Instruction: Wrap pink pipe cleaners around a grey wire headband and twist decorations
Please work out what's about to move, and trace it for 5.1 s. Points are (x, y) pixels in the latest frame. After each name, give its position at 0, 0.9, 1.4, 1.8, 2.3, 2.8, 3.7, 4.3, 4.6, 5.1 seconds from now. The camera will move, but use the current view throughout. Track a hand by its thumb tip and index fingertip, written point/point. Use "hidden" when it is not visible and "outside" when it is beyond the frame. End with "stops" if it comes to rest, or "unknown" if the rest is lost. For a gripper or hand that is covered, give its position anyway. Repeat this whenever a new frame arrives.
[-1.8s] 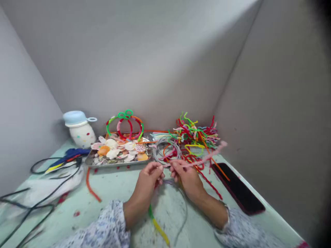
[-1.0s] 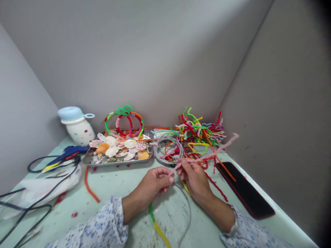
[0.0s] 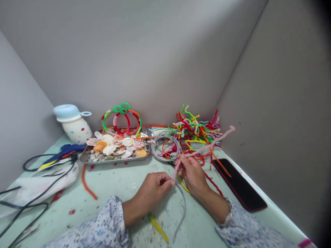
pink pipe cleaner: (199, 152) (187, 154) (191, 153) (191, 153) (190, 153) (191, 154) (191, 154) (190, 151) (190, 154) (190, 155)
left hand: (174, 181)/(171, 190) (172, 189)/(167, 199) (169, 176)/(169, 188) (167, 174)/(168, 182) (170, 180)/(169, 191) (174, 176)/(172, 182) (169, 170)/(168, 176) (173, 178)/(173, 185) (173, 178)/(175, 180) (173, 179)/(175, 180)
right hand: (181, 154)/(176, 158) (182, 156)/(178, 163) (187, 152)/(184, 160) (187, 154)/(183, 159) (186, 154)/(182, 160) (186, 156)/(182, 162) (182, 159)/(180, 162) (186, 152)/(183, 158) (189, 152)/(185, 156) (190, 150)/(187, 154)

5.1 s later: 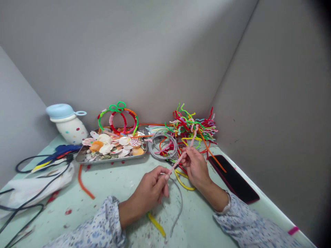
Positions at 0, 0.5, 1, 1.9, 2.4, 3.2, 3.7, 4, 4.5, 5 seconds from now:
pink pipe cleaner: (186, 152) (186, 152) (170, 191) (162, 188) (161, 195) (146, 194) (148, 197) (148, 196) (148, 197) (154, 196)
partly wrapped grey wire headband: (169, 176) (168, 178) (163, 172) (168, 176) stops
left hand: (170, 175)/(172, 177) (173, 180)/(173, 169) (164, 163)/(166, 166) (169, 169)/(167, 175) (174, 179)/(170, 184) (164, 177)/(160, 181) (167, 177)/(163, 180) (166, 178)/(162, 182) (166, 180)/(162, 182) (169, 177)/(165, 181)
right hand: (187, 146)/(184, 151) (186, 147)/(185, 152) (164, 175)/(166, 189) (175, 156)/(169, 159) (177, 157)/(178, 158) (175, 161)/(178, 164) (176, 156)/(177, 158) (176, 153)/(171, 152) (177, 160)/(179, 164) (179, 149)/(184, 156)

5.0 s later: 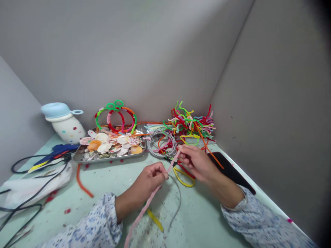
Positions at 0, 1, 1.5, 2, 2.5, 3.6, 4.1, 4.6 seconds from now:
pink pipe cleaner: (154, 194) (155, 196) (162, 199) (152, 193) (158, 195) (150, 196) (161, 194) (167, 182)
left hand: (168, 175)/(164, 178) (171, 177)/(167, 182) (174, 179)/(172, 183) (171, 173)/(168, 180) (173, 172)/(172, 178) (174, 175)/(170, 180) (177, 178)/(173, 179) (175, 175)/(172, 178)
right hand: (178, 147)/(183, 154) (175, 150)/(177, 155) (179, 148)/(180, 151) (179, 146)/(175, 152) (168, 158)/(167, 163) (174, 156)/(173, 157) (179, 149)/(179, 152) (184, 145)/(185, 149)

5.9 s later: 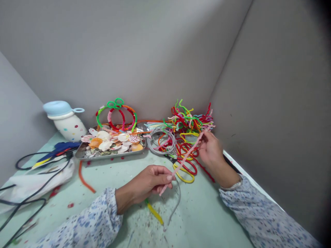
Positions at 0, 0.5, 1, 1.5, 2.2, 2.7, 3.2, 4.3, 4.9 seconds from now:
pink pipe cleaner: (186, 156) (195, 146) (198, 144) (181, 140) (199, 148) (196, 149) (194, 149) (185, 145) (184, 147)
partly wrapped grey wire headband: (173, 177) (172, 174) (170, 173) (166, 168) (166, 171) (170, 177) (170, 178) (172, 183) (172, 184)
left hand: (174, 177)/(174, 180) (173, 171)/(172, 176) (172, 171)/(171, 174) (166, 163)/(166, 166) (163, 170)/(164, 170) (166, 175)/(172, 175) (167, 177)/(171, 178) (172, 183)/(173, 185) (174, 184)/(172, 187)
right hand: (204, 129)/(205, 133) (213, 124)/(215, 128) (219, 121)/(220, 126) (166, 161)/(164, 161) (178, 162)/(179, 163) (177, 167)/(179, 166) (175, 169)/(177, 168) (173, 173)/(174, 172) (172, 175)/(174, 175)

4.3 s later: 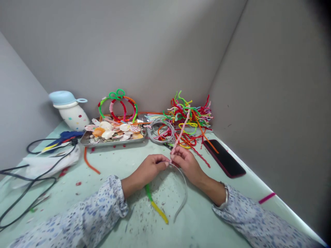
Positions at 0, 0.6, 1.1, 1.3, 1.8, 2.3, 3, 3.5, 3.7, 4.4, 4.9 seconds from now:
pink pipe cleaner: (182, 130) (181, 132) (177, 131) (177, 131) (179, 131) (182, 133) (184, 135) (184, 133) (184, 133) (183, 132) (190, 133)

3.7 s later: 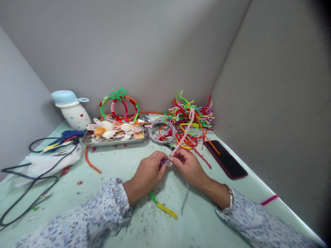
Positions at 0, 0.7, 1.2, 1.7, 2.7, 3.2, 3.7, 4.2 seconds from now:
pink pipe cleaner: (186, 133) (185, 133) (192, 134) (204, 134) (199, 128) (189, 118) (214, 126) (214, 186)
right hand: (170, 158)/(170, 158) (170, 158)/(170, 158) (170, 158)/(170, 158) (170, 157)/(169, 159) (169, 157)/(167, 157) (168, 159)/(166, 159) (169, 161)/(167, 163) (169, 164)/(166, 165)

